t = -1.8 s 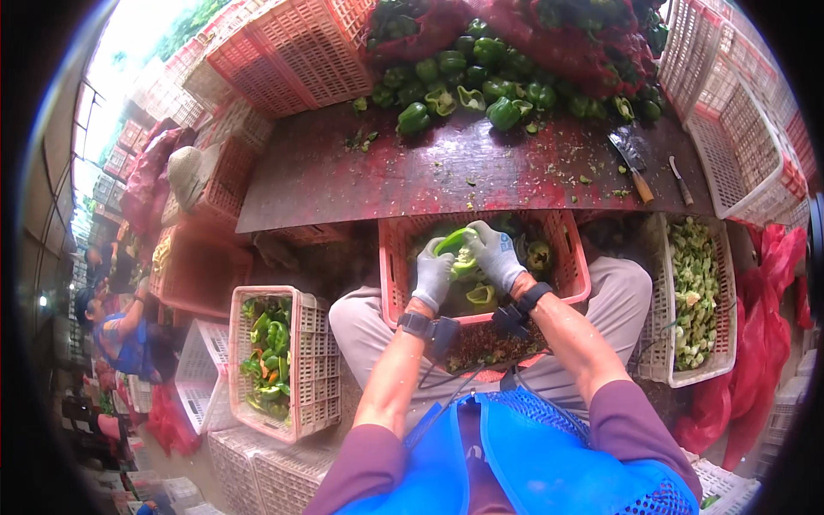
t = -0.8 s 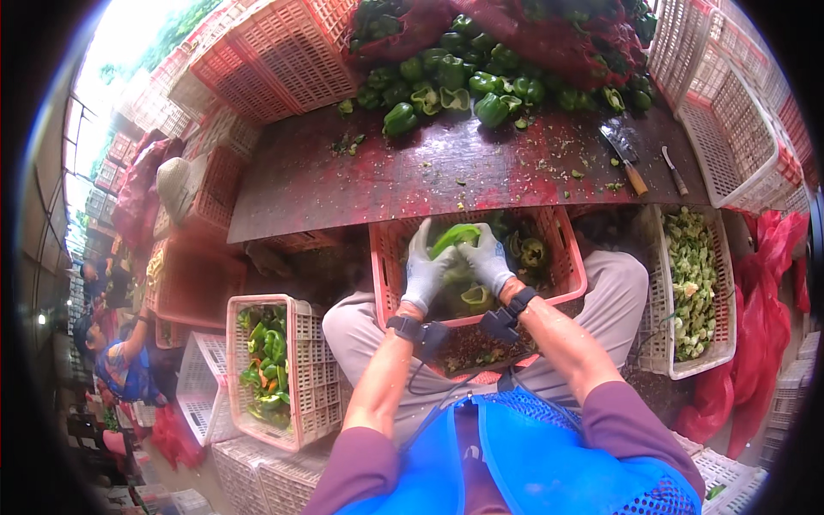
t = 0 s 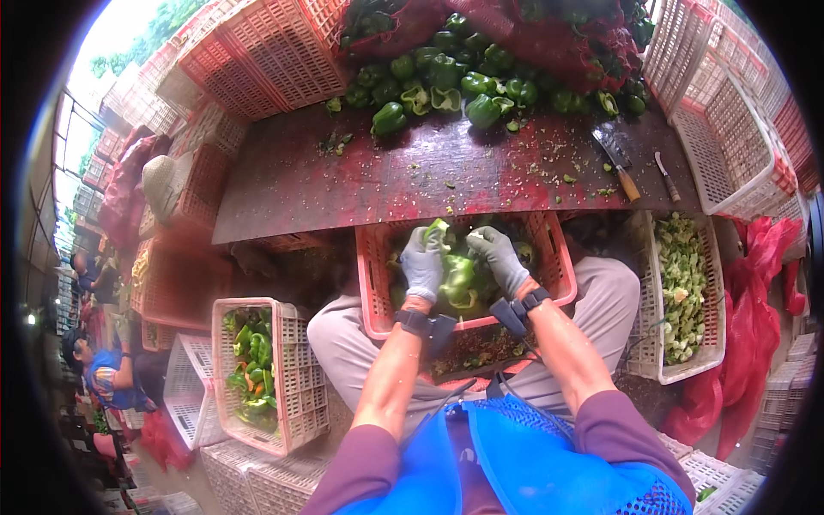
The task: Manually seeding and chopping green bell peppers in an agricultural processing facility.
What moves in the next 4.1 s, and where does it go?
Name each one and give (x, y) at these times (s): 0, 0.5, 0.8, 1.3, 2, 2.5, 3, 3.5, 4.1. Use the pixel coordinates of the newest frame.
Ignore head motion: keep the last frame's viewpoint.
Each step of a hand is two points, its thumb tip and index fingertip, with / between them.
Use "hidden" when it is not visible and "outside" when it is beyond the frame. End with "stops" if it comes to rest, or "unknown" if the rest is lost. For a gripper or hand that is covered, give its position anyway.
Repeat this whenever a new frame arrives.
green bell pepper: (483, 112) (483, 112) (477, 110) (462, 160) (436, 230) (457, 242) (426, 265) (432, 252) (426, 251)
left hand: (437, 230)/(437, 236) (456, 260)/(448, 245) (463, 261)/(461, 249) (429, 211)/(443, 211) (424, 229)/(444, 219) (461, 264)/(445, 227) (422, 272)/(423, 236) (435, 262)/(428, 234) (434, 255)/(431, 249)
right hand: (465, 240)/(466, 241) (603, 203)/(612, 170) (484, 124)/(457, 110) (461, 180)/(463, 146) (424, 225)/(432, 217) (463, 199)/(457, 209) (438, 264)/(438, 233) (432, 259)/(436, 243) (433, 265)/(432, 243)

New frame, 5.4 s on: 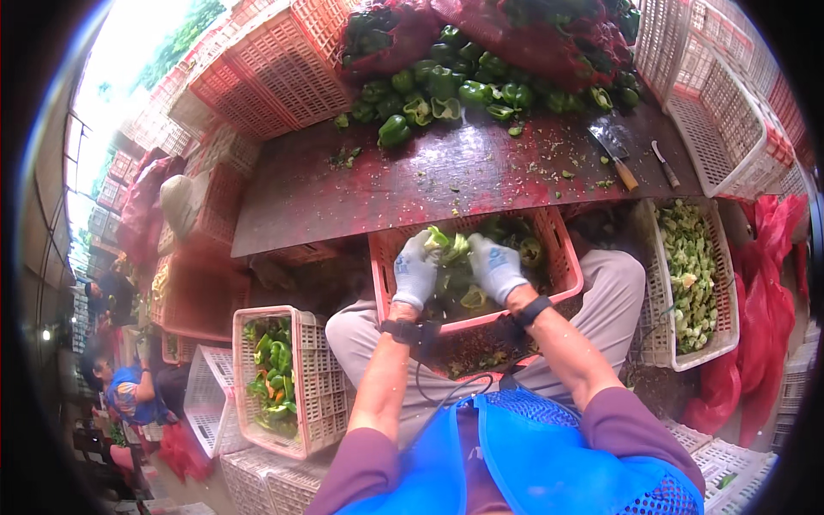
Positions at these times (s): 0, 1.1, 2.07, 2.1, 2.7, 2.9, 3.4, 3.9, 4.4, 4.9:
green bell pepper half: (445, 108) (445, 108) (425, 207) (427, 209) (492, 249) hidden hidden hidden hidden hidden
green bell pepper: (394, 131) (394, 131) (394, 131) (394, 131) (394, 131) (394, 131) (398, 129) (434, 164) (443, 207) (454, 239)
left hand: (438, 250)/(431, 235) (542, 219)/(542, 194) (422, 221)/(428, 213) (428, 222)/(433, 213) (494, 245)/(478, 237) (474, 228)/(449, 200) (408, 144)/(397, 120) (433, 173)/(426, 156) (414, 208)/(440, 198) (436, 241)/(447, 215)
right hand: (467, 258)/(473, 251) (508, 203)/(504, 192) (435, 244)/(432, 235) (439, 255)/(437, 247) (512, 238)/(514, 233) (603, 219)/(603, 208) (607, 206)/(602, 191) (435, 176)/(441, 143) (467, 200)/(455, 185) (465, 232)/(450, 209)

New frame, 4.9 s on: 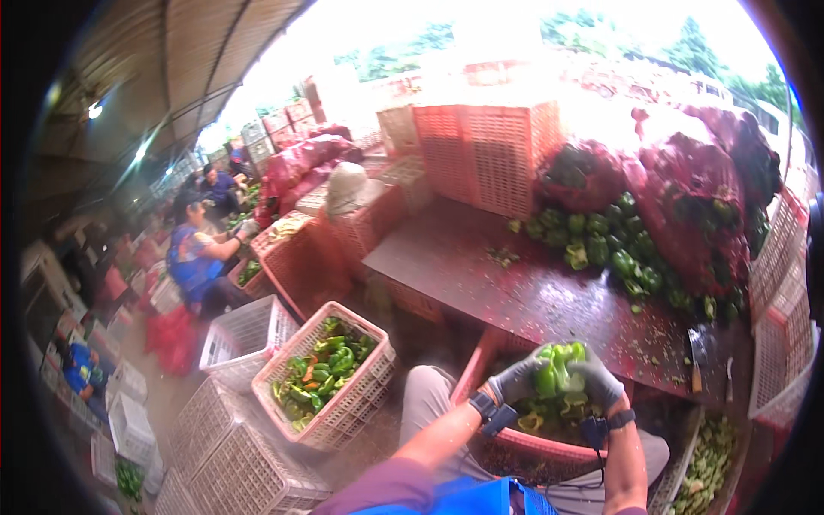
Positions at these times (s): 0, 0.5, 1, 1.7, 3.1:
green bell pepper: (560, 368) (538, 392) (541, 382) (529, 412) hidden
left hand: (546, 362)/(561, 349) (530, 397)/(541, 364) (532, 385)/(548, 352) (540, 386)/(548, 383) (504, 392)/(499, 384)
right hand: (568, 367)/(565, 346) (559, 386)/(551, 368) (569, 372)/(568, 353) (538, 393)/(544, 370) (625, 425)/(620, 411)

